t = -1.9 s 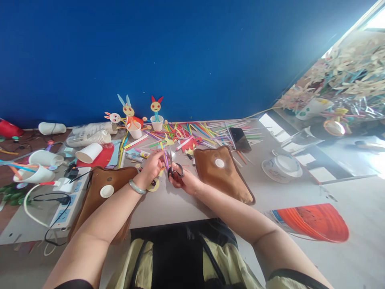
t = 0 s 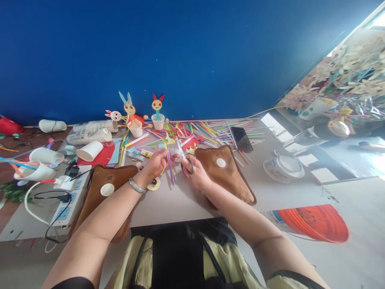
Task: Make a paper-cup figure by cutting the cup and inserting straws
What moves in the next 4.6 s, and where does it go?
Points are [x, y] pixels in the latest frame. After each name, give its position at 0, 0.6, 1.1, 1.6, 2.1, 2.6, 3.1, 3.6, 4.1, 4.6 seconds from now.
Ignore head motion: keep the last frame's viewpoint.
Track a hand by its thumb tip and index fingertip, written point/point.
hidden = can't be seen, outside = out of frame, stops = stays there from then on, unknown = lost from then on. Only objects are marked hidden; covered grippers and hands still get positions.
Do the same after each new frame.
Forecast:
black-handled scissors: [185, 160] [191, 179] stops
purple and yellow straw bundle: [169, 163] [168, 162] [172, 164] [174, 165] [173, 165] [172, 162] [172, 159] [172, 155] stops
clear tape roll: [174, 153] [172, 150] [181, 155] [180, 154] [182, 148] hidden hidden hidden hidden hidden
left hand: [170, 149]/[171, 151] [166, 146]/[167, 147] [174, 154]/[177, 148] [177, 159]/[175, 161] [174, 155]/[177, 150] [173, 153]/[171, 155] [173, 151]/[170, 151] [177, 156]/[174, 154] [179, 156]/[173, 158] [180, 159]/[174, 158]
right hand: [181, 157]/[186, 165] [200, 186]/[202, 181] [181, 146]/[184, 151] [179, 146]/[182, 150] [188, 148]/[189, 149] [220, 137]/[218, 137] [171, 152]/[175, 154] [176, 147]/[178, 151] [178, 148]/[181, 152] [177, 151]/[177, 152]

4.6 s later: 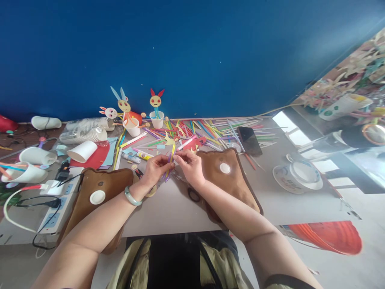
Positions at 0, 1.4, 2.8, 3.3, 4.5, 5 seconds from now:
purple and yellow straw bundle: [171, 162] [175, 160] [177, 163] [177, 164] [198, 144] [177, 189]
left hand: [177, 164]/[171, 163] [178, 167]/[177, 168] [181, 173]/[180, 174] [182, 174]/[181, 175] [177, 158]/[177, 157] [182, 195]/[177, 194]
right hand: [174, 155]/[175, 156] [177, 151]/[179, 155] [177, 153]/[179, 157] [176, 153]/[178, 158] [208, 132]/[199, 133] [171, 171]/[175, 179]

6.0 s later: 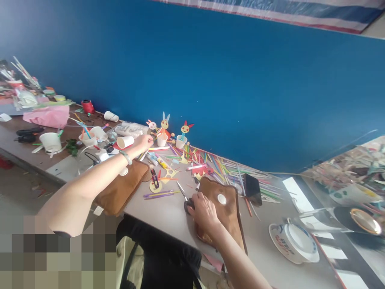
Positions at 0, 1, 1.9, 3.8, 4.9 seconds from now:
black-handled scissors: [186, 200] [189, 201] [205, 202] [191, 201] [186, 205]
red cup figure with pink rabbit face: [161, 132] [155, 118] [183, 148] [165, 146] [158, 124]
left hand: [152, 143]/[154, 143] [153, 117]/[152, 118] [176, 147]/[173, 148] [160, 148]/[158, 149] [159, 130]/[160, 133]
right hand: [192, 206]/[193, 203] [197, 203]/[200, 207] [202, 202]/[207, 205] [195, 204]/[199, 207] [180, 148]/[183, 142]

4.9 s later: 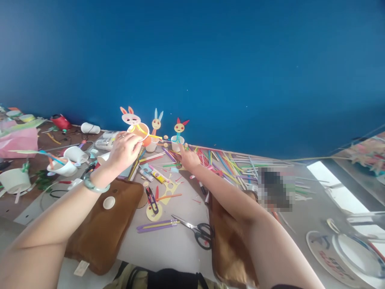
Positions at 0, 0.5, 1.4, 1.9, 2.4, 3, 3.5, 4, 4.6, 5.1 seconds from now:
red cup figure with pink rabbit face: [140, 133] [175, 131] [170, 129] [177, 137] [177, 140] [173, 142] stops
white cup figure with red ears: [177, 144] [188, 145] [198, 147] [198, 147] [198, 147] [196, 147] [194, 146] stops
left hand: [141, 142]/[143, 145] [175, 135]/[177, 138] [169, 133]/[172, 135] [176, 138]/[180, 140] [177, 144]/[179, 145] [155, 144]/[155, 143] [152, 143]/[155, 140] [153, 140]/[155, 139] stops
right hand: [176, 154]/[179, 145] [188, 150]/[188, 149] [170, 146]/[171, 143] [171, 161]/[172, 160] [179, 163]/[180, 161] [195, 154]/[195, 149] [194, 150]/[193, 150] [189, 150]/[190, 143] [167, 142]/[168, 140] [171, 143]/[171, 141]

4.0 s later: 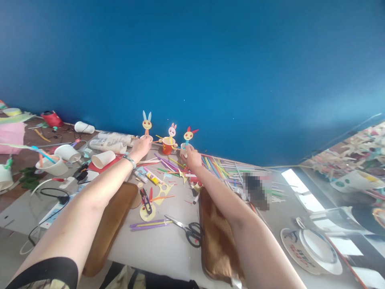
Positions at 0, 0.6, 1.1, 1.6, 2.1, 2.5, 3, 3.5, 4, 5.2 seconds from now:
left hand: [150, 143]/[152, 142] [147, 143]/[150, 140] [149, 142]/[151, 140] [145, 144]/[149, 139] [156, 163]/[155, 167] [153, 214]/[150, 220] [142, 243]/[137, 249] [140, 269]/[146, 266] [124, 214]/[127, 207] [122, 135]/[118, 134]
right hand: [183, 154]/[184, 148] [163, 145]/[164, 144] [167, 147]/[167, 144] [174, 143]/[170, 138] [191, 155]/[191, 153] [188, 152]/[186, 153] [207, 143]/[206, 141] [223, 179]/[220, 178] [215, 241]/[213, 236] [236, 250]/[234, 252]

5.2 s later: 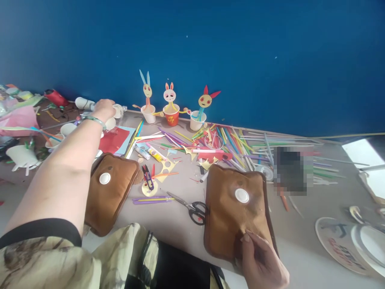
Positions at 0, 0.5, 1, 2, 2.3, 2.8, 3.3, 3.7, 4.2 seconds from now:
plastic sleeve of paper cups: [112, 116] [107, 115] [102, 114] stops
stack of red and blue paper sheets: [115, 140] [115, 140] [122, 135] [107, 137] [99, 138] [43, 163] stops
plain white paper cup: [95, 138] [95, 138] [95, 138] [84, 134] [97, 136] stops
yellow straw: [134, 138] [134, 138] [134, 138] [134, 138] [134, 138] [132, 139] [121, 144] [120, 146] [119, 147]

